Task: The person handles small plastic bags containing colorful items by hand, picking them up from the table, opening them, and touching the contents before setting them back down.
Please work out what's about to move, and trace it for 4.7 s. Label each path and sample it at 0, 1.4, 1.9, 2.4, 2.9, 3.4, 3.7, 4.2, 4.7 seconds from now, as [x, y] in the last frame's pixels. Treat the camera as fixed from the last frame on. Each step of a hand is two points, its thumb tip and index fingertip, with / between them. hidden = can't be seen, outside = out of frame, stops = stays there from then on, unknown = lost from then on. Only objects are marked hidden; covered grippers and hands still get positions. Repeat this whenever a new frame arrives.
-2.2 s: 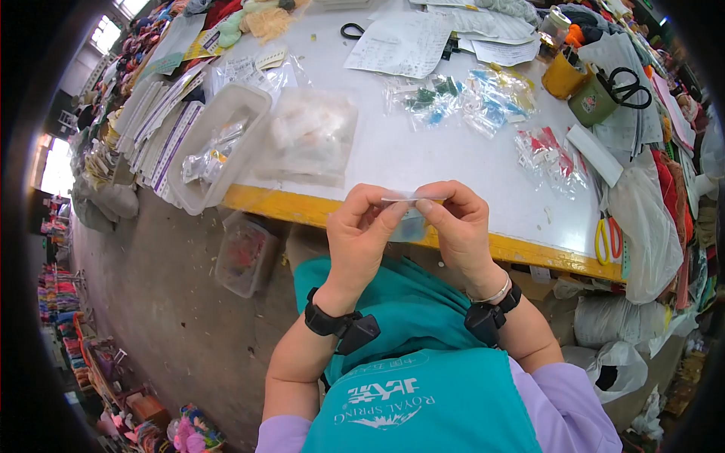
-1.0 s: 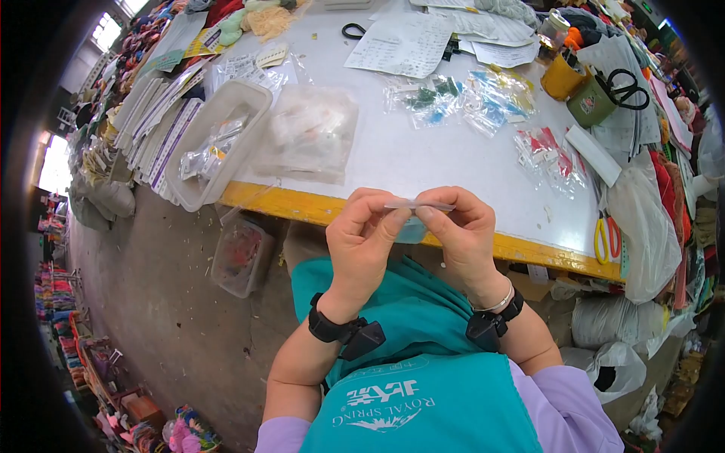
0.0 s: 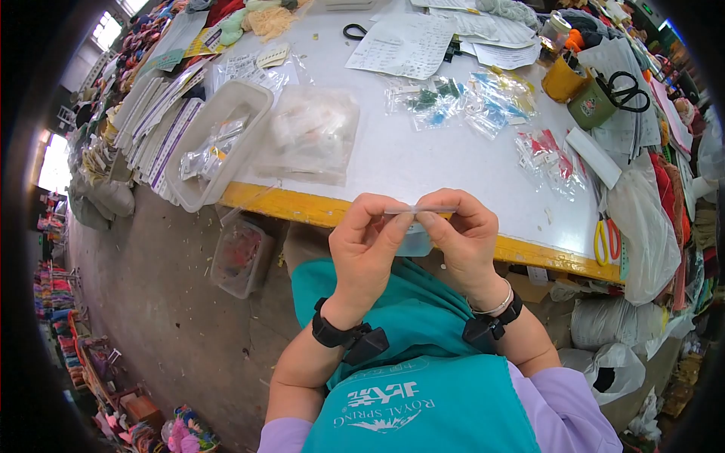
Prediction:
small zip bag with blue and colorful contents: [415, 236] [407, 237] [400, 237] [379, 231] [279, 171] hidden hidden hidden hidden
left hand: [406, 221]/[404, 209] [380, 210]/[388, 221] [396, 220]/[391, 214] [370, 222]/[358, 223] [244, 168]/[244, 171] [280, 184]/[277, 168] [281, 161]/[280, 140] [298, 157]/[290, 150] [283, 187]/[284, 182]
right hand: [423, 217]/[421, 207] [421, 211]/[420, 210] [408, 214]/[407, 213] [401, 213]/[403, 211] [376, 181]/[366, 177] [404, 198]/[399, 199] stops

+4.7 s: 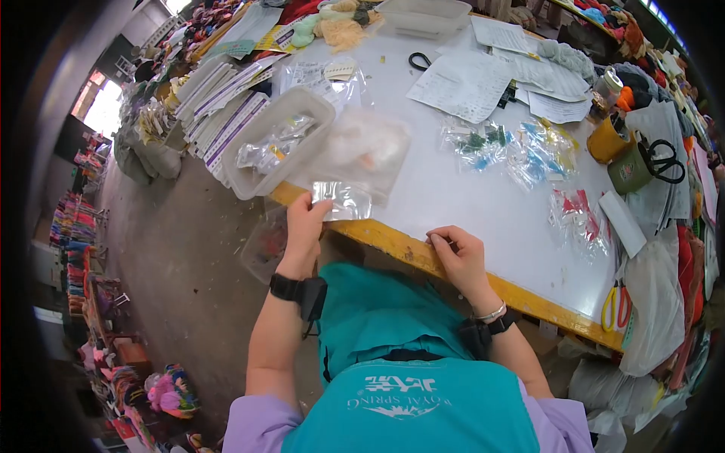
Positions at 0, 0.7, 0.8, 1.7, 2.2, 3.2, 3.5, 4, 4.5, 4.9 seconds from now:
stack of small clear bags with orange labels: [341, 200] [427, 214] [426, 214] [430, 208] stops
small clear bag with orange label: hidden hidden hidden [454, 241] [467, 242] [435, 249] [439, 243] [452, 241] [381, 163] [384, 166]
left hand: [330, 200]/[332, 195] [414, 229]/[402, 209] [409, 222]/[397, 209] [432, 239]/[435, 230] [443, 248]/[447, 239] [442, 255]/[437, 260] [440, 256]/[433, 260] [427, 247]/[445, 236] [355, 163]/[360, 141] [413, 229]/[417, 223]
right hand: [436, 238]/[432, 235] [460, 222]/[457, 214] [450, 226]/[450, 217] [466, 228]/[476, 201] [463, 237]/[460, 234] [447, 264]/[445, 259] [457, 252]/[458, 253] [456, 252]/[458, 249] [435, 231]/[439, 224] [438, 226]/[441, 224]

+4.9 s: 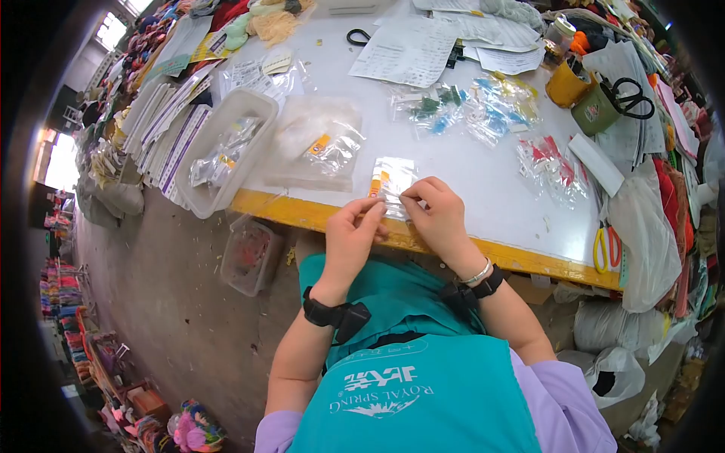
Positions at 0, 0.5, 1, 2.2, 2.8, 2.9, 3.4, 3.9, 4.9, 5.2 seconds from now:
small clear bag with orange label: [399, 187] [420, 199] [408, 199] [410, 213] [415, 203] [417, 201] [325, 123] [307, 123] stops
small clear bag with orange label: hidden hidden hidden hidden hidden hidden hidden hidden [419, 195] [437, 200]
left hand: [381, 208]/[383, 201] [403, 204]/[407, 199] [402, 205]/[404, 203] [416, 222]/[411, 228] [406, 214]/[403, 209] [403, 215]/[409, 200] [316, 143]/[322, 121] [370, 206]/[365, 199] [408, 201]/[404, 201] [419, 216]/[423, 215]
right hand: [406, 200]/[409, 197] [416, 212]/[415, 204] [422, 217]/[423, 209] [424, 228]/[426, 224] [427, 222]/[430, 222] [425, 224]/[428, 222] [398, 209]/[399, 198] [404, 201]/[406, 199] [451, 187]/[460, 172] [448, 193]/[444, 190]

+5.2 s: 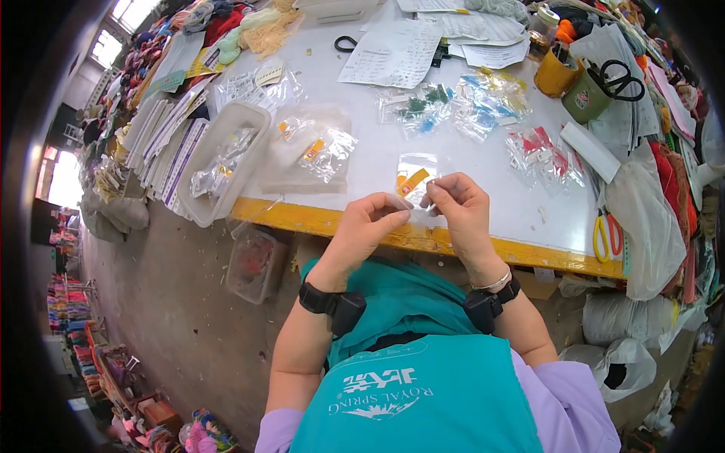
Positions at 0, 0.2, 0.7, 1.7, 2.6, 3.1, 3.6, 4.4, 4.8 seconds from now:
small clear bag with orange label: [423, 196] [426, 190] [405, 209] [410, 206] [338, 147] [363, 157] stops
left hand: [406, 212]/[410, 212] [403, 209]/[408, 208] [399, 203]/[405, 208] [398, 222]/[393, 219] [307, 161]/[301, 146] [410, 203]/[415, 209] [404, 203]/[405, 209] [404, 213]/[401, 219] [393, 218]/[389, 221]
right hand: [433, 188]/[430, 186] [433, 191]/[431, 187] [415, 216]/[411, 200] [424, 212]/[424, 207] [423, 198]/[425, 196] [424, 202]/[427, 199] [441, 196]/[441, 194] [413, 220]/[409, 215] [424, 209]/[427, 210]

